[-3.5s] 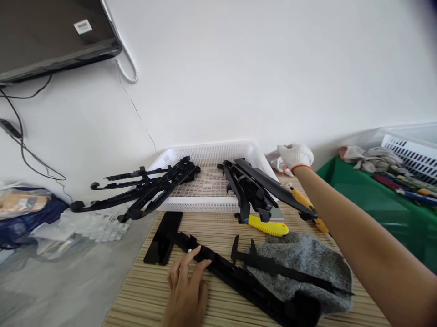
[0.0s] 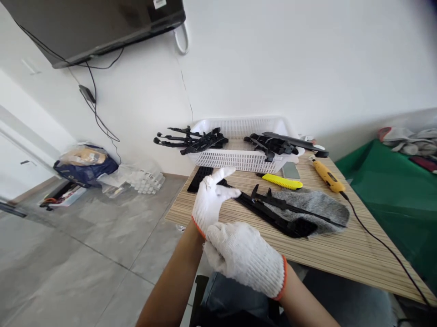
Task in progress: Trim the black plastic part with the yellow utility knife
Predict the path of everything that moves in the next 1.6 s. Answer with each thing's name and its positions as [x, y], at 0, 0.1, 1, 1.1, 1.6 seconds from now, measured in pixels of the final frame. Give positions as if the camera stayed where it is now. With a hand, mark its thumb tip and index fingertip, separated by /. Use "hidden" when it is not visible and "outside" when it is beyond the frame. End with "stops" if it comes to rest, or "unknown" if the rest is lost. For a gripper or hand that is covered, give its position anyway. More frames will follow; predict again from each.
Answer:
right hand: [205, 245]/[210, 247] [208, 247]/[214, 251] [218, 235]/[234, 229] [216, 236]/[228, 237] [266, 183]/[260, 192]

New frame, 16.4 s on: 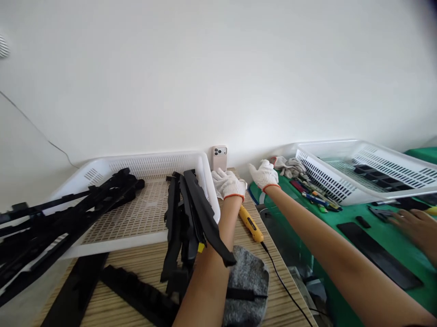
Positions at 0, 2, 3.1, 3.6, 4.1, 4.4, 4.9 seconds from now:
long black plastic part: [152, 301] [152, 301] [184, 284] outside [112, 250] [91, 273] [126, 255]
black caliper: [234, 293] [234, 293] [234, 293] [234, 293] [234, 293] [234, 293] [207, 292]
right hand: [249, 164]/[261, 163] [230, 175]/[234, 169] outside/[196, 326] outside outside outside [214, 293]/[208, 280]

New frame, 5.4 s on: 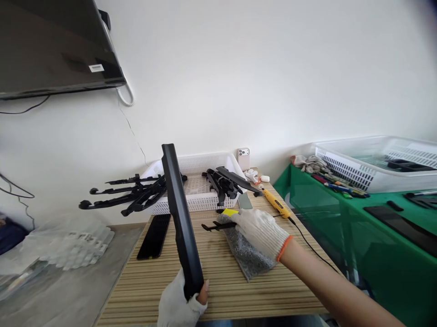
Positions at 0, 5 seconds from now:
long black plastic part: [181, 221] [179, 241]
black caliper: [236, 224] [251, 169]
left hand: [202, 280]/[199, 269] [160, 294]/[174, 292]
right hand: [242, 223]/[235, 221] [256, 167]/[252, 176]

